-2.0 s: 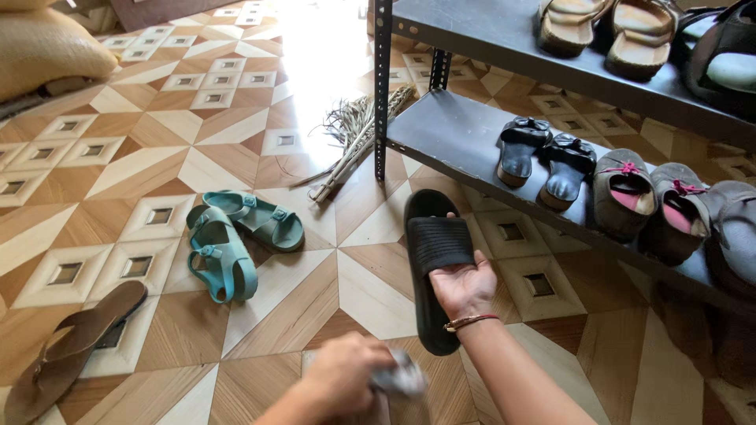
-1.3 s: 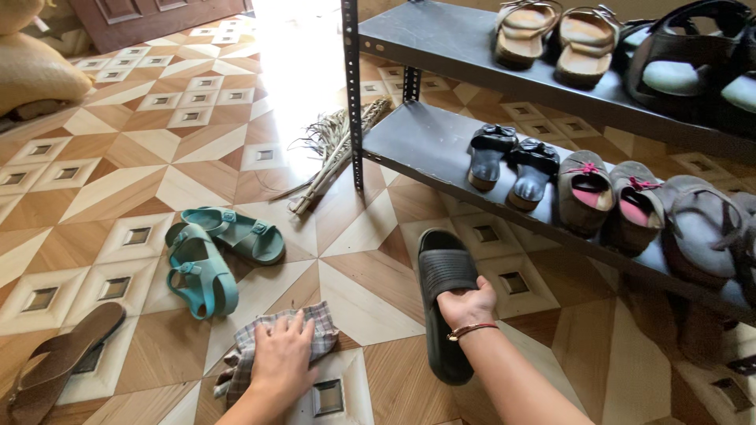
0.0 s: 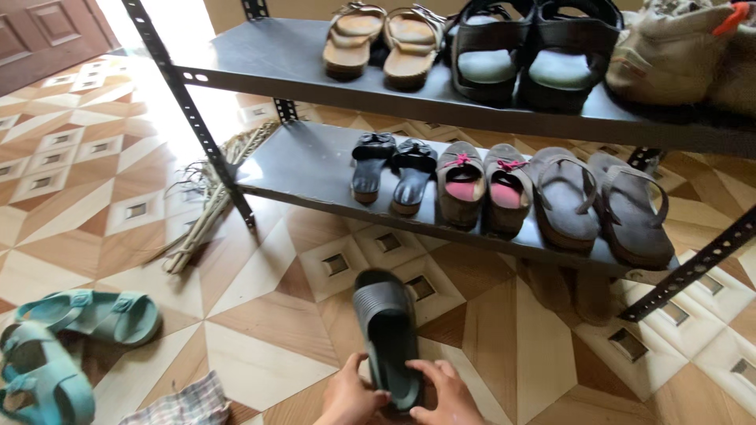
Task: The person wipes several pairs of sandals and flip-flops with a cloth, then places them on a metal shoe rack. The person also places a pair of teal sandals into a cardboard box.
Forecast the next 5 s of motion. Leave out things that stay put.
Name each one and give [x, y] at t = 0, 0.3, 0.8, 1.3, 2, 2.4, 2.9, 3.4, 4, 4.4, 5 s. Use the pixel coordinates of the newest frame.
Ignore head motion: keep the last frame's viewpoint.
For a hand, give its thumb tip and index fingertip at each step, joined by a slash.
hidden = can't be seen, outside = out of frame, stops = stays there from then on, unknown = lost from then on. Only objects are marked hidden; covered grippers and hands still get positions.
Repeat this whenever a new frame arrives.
black slide sandal: [387, 336] [434, 308] [479, 285] [496, 269] [497, 265] stops
left hand: [385, 399]/[364, 357] [422, 354]/[412, 313] [465, 308]/[458, 283] [484, 290]/[481, 264] [480, 290]/[474, 259] [457, 291]/[453, 268] [407, 296]/[414, 267] [277, 343]/[294, 308] outside outside outside
right hand: [415, 413]/[411, 363] [441, 377]/[438, 331] [474, 326]/[483, 300] [498, 292]/[505, 273] [497, 280]/[506, 263] [499, 283]/[507, 266] [447, 285]/[459, 283] [336, 321]/[342, 306] outside/[116, 412] outside outside

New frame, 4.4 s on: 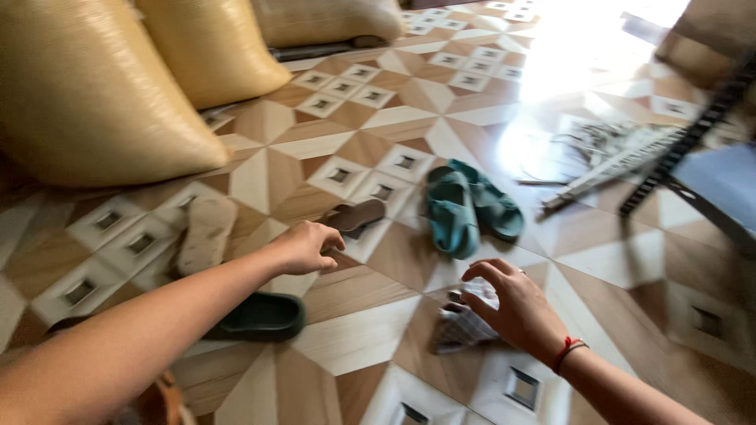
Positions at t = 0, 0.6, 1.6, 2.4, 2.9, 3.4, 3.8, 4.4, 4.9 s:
black slide sandal: [242, 318] [240, 319] [303, 310] [459, 312] [563, 372] outside outside outside outside
left hand: [333, 266]/[339, 248] [236, 298]/[196, 267] [283, 288]/[258, 278] [454, 274]/[439, 234] [573, 330]/[576, 281] [690, 403]/[697, 357] outside outside outside
right hand: [464, 298]/[467, 279] [356, 292]/[361, 274] [387, 290]/[393, 276] [496, 300]/[511, 300] [591, 358]/[608, 370] outside outside outside outside

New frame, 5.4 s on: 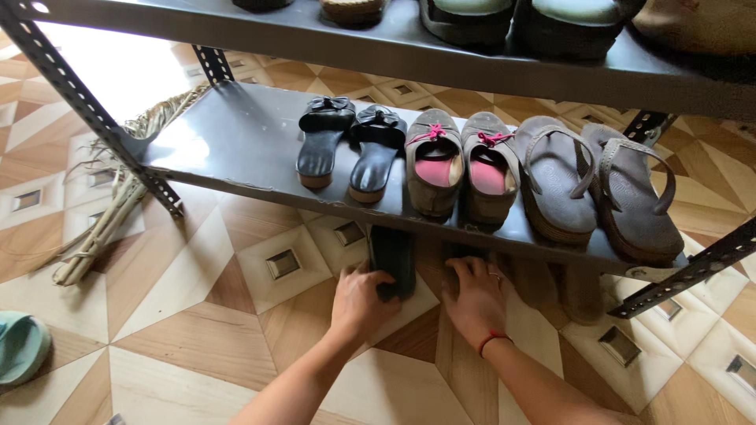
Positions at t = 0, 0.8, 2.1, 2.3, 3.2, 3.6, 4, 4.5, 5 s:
black slide sandal: [467, 253] [472, 254] [462, 276] stops
black slide sandal: [392, 260] [417, 248] [412, 262] stops
left hand: [395, 301]/[389, 280] [422, 272]/[420, 256] [240, 337]/[256, 296] [148, 377]/[171, 328] outside outside outside outside outside
right hand: [446, 284]/[450, 263] [456, 283]/[453, 265] [330, 318]/[334, 293] [260, 348]/[266, 320] outside outside outside outside outside

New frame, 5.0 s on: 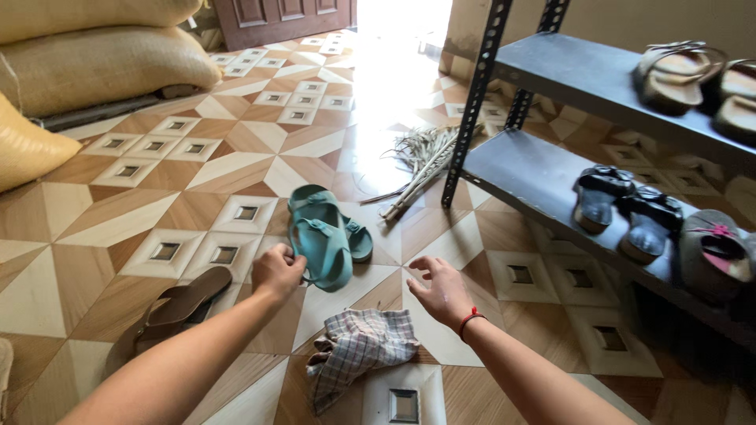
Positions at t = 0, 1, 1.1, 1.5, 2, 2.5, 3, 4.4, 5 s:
teal buckled sandal: [319, 237] [506, 308] [515, 311] [501, 294] [410, 268] stops
left hand: [303, 257]/[294, 260] [483, 310]/[477, 307] [493, 312]/[487, 310] [478, 299]/[469, 297] [396, 278]/[388, 280] [403, 277]/[390, 279] [397, 270]/[381, 272] [20, 386]/[9, 381] outside
right hand: [408, 280]/[413, 268] [503, 323]/[526, 317] [516, 327]/[534, 321] [531, 326]/[539, 321] [499, 322]/[505, 314] [504, 328]/[509, 320] [506, 330]/[512, 323] [309, 346]/[316, 327] [257, 363]/[270, 345]

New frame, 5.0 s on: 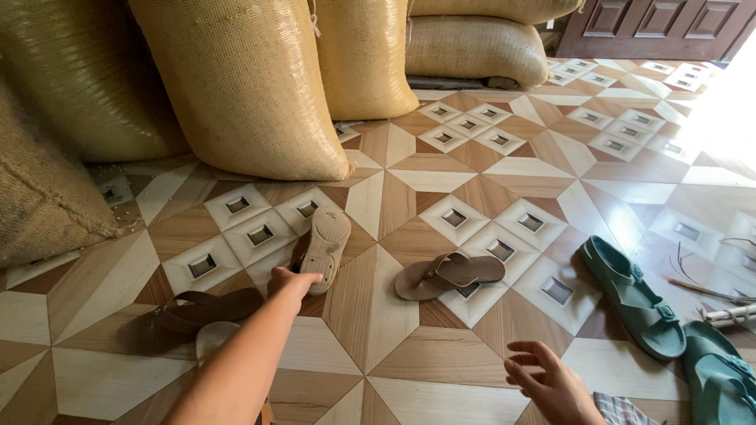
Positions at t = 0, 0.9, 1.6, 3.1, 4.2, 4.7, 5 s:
tan sandal with orange strap: [323, 248] [369, 243] [380, 253] [513, 269] outside outside outside
left hand: [321, 278]/[286, 275] [372, 293]/[350, 273] [363, 265]/[346, 260] [487, 257]/[478, 258] outside outside outside
right hand: [507, 360]/[514, 350] [516, 367]/[521, 364] [519, 374]/[523, 371] [638, 374]/[634, 367] outside outside outside

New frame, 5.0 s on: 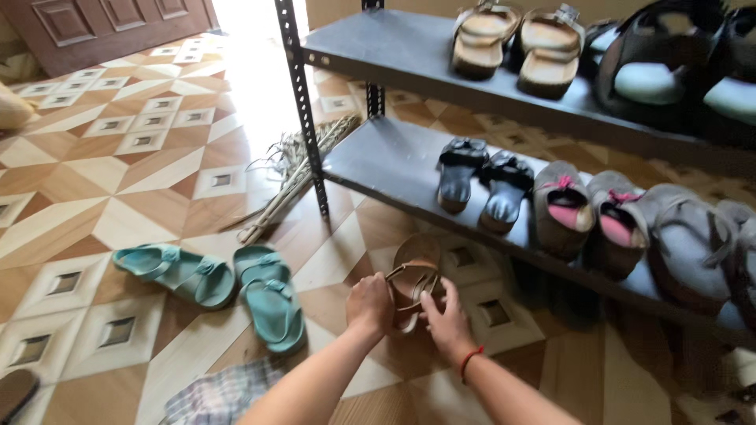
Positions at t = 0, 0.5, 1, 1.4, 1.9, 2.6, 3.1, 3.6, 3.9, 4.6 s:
tan sandal with orange strap: [415, 281] [426, 271] [429, 264] [430, 256] [434, 245] [431, 240] [431, 240] [431, 240] [431, 240] hidden
left hand: [382, 283]/[382, 290] [400, 267]/[397, 264] [431, 292]/[400, 252] [428, 285]/[402, 255] [440, 260]/[414, 235] [427, 268]/[401, 233] [381, 270]/[364, 247] [280, 302]/[260, 283] [168, 350]/[143, 334] outside
right hand: [423, 296]/[439, 279] [427, 291]/[457, 263] [442, 281]/[461, 258] [456, 303]/[474, 272] [460, 297]/[484, 274] [461, 300]/[482, 276] [416, 292]/[429, 268] [335, 300]/[344, 274] [262, 327]/[272, 294] outside/[24, 412]

